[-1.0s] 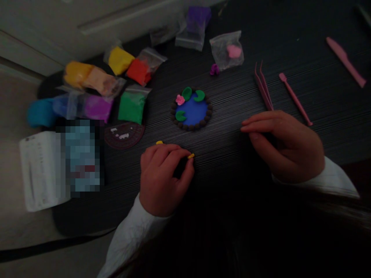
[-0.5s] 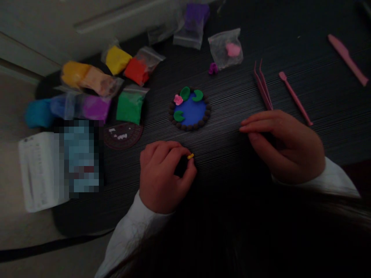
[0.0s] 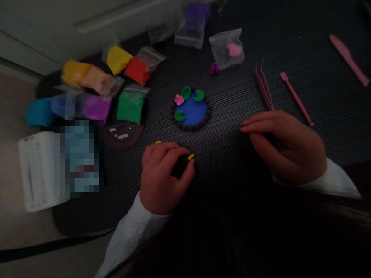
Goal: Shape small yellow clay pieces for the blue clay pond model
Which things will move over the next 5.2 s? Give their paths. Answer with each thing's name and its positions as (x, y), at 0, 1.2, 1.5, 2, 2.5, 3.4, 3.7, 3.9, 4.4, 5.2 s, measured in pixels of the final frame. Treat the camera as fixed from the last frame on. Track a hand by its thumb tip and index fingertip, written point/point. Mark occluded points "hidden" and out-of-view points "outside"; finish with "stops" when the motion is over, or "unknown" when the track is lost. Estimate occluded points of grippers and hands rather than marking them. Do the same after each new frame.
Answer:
curved yellow clay piece: (191, 157) (196, 153) (208, 168) (207, 198) (202, 203) (195, 195) (194, 195) (195, 192) stops
left hand: (192, 162)/(189, 153) (187, 158)/(194, 154) (199, 169)/(205, 169) (191, 193)/(203, 189) (195, 206)/(197, 199) (192, 209)/(182, 190) (192, 205)/(181, 190) (192, 208)/(178, 179) (193, 204)/(175, 178) (194, 204)/(171, 183)
right hand: (254, 142)/(243, 131) (235, 158)/(222, 143) (227, 185)/(209, 156) (221, 206)/(202, 198) (215, 209)/(193, 207) (215, 203)/(200, 200) (213, 202)/(200, 196) (214, 199)/(199, 196) (216, 202)/(196, 194) (215, 198)/(197, 193)

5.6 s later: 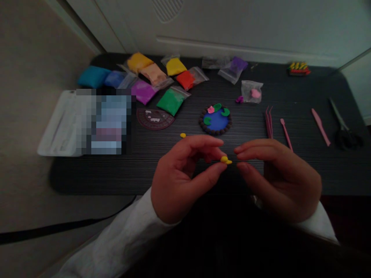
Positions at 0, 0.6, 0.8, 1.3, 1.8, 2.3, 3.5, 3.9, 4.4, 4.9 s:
curved yellow clay piece: (226, 161) (228, 163) (227, 163) (223, 157) (225, 159) (225, 159) (226, 161) (229, 161) (231, 168) (232, 174)
left hand: (222, 170)/(225, 145) (223, 174)/(228, 147) (223, 174)/(228, 147) (222, 164)/(217, 141) (224, 166)/(221, 144) (225, 165)/(222, 144) (224, 166)/(221, 145) (223, 168)/(222, 147) (225, 174)/(225, 148) (227, 182)/(229, 153)
right hand: (239, 173)/(237, 160) (235, 176)/(231, 162) (234, 174)/(231, 163) (236, 170)/(232, 158) (233, 170)/(229, 162) (235, 170)/(232, 163) (238, 171)/(234, 159) (235, 173)/(234, 164) (237, 179)/(235, 166) (236, 185)/(235, 173)

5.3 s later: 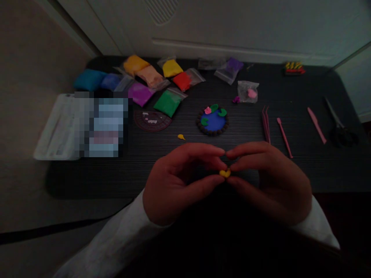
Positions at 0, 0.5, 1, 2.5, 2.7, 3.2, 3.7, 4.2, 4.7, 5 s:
curved yellow clay piece: (225, 174) (225, 179) (224, 179) (227, 175) (226, 174) (230, 163) (226, 159) (223, 160) (220, 162) (222, 165)
left hand: (221, 183)/(226, 155) (218, 188)/(228, 159) (219, 189)/(229, 162) (220, 188)/(225, 154) (219, 186)/(226, 154) (215, 173)/(215, 139) (215, 172)/(213, 143) (212, 172)/(220, 144) (213, 175)/(212, 138) (215, 175)/(216, 138)
right hand: (232, 183)/(231, 170) (232, 188)/(229, 172) (230, 187)/(227, 173) (230, 184)/(227, 175) (230, 184)/(227, 175) (231, 170)/(229, 166) (228, 163)/(223, 164) (225, 164)/(219, 163) (229, 172)/(227, 159) (229, 174)/(225, 166)

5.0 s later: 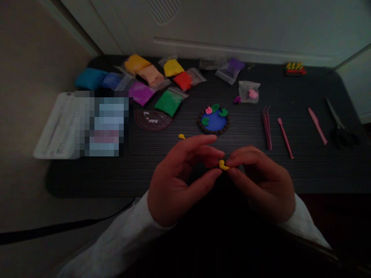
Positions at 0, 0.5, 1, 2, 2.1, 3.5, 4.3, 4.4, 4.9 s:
curved yellow clay piece: (224, 165) (221, 165) (216, 160) (210, 155) (210, 153) (203, 152) stops
clear bag of dark clay: (213, 63) (213, 63) (213, 63) (213, 63) (213, 63) (213, 63) (232, 1) outside (225, 136)
left hand: (216, 176)/(217, 138) (219, 172)/(214, 136) (214, 165)/(216, 143) (211, 158)/(211, 143) (211, 157)/(210, 142) (181, 75)/(181, 77) (218, 40)/(211, 49) (221, 32)/(211, 52) (209, 143)/(213, 151)
right hand: (230, 174)/(227, 166) (228, 177)/(225, 168) (238, 162)/(234, 154) (236, 157)/(231, 150) (235, 157)/(231, 150) (233, 157)/(229, 153) (237, 151)/(231, 150) (238, 151)/(233, 149) (252, 140)/(242, 138)

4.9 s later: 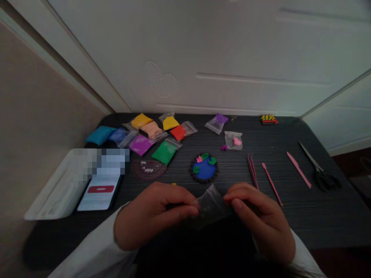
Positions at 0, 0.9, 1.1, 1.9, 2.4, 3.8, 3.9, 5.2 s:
clear bag of dark clay: (209, 208) (195, 259) (195, 259) (197, 78) (195, 75) (199, 114) (206, 116) (209, 107)
left hand: (197, 211)/(201, 216) (182, 257)/(190, 261) (183, 255)/(190, 255) (233, 128)/(225, 126) (217, 128)/(215, 121) (207, 134)/(206, 149) (207, 140)/(203, 157) (213, 123)/(216, 125)
right hand: (235, 205)/(226, 203) (212, 257)/(209, 263) (211, 260)/(210, 265) (235, 138)/(226, 130) (219, 135)/(213, 129) (220, 126)/(221, 124) (228, 120)/(227, 117) (223, 136)/(214, 121)

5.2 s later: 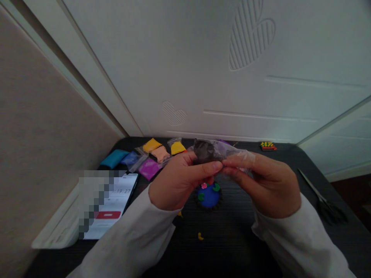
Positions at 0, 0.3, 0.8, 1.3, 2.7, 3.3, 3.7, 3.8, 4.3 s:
clear bag of dark clay: (217, 153) (223, 155) (223, 157) (215, 154) (201, 147) (200, 154) (201, 150) stops
left hand: (221, 165)/(223, 165) (223, 163)/(225, 166) (221, 167)/(223, 168) (220, 164)/(220, 163) (203, 149)/(201, 153) (204, 155)/(198, 146) (202, 153)/(192, 139) (202, 151)/(194, 138) (205, 175)/(200, 149)
right hand: (228, 174)/(222, 164) (233, 174)/(223, 165) (230, 174)/(223, 168) (228, 169)/(221, 165) (249, 154)/(247, 147) (259, 155)/(268, 156) (302, 156)/(300, 153) (330, 156)/(318, 161) unknown

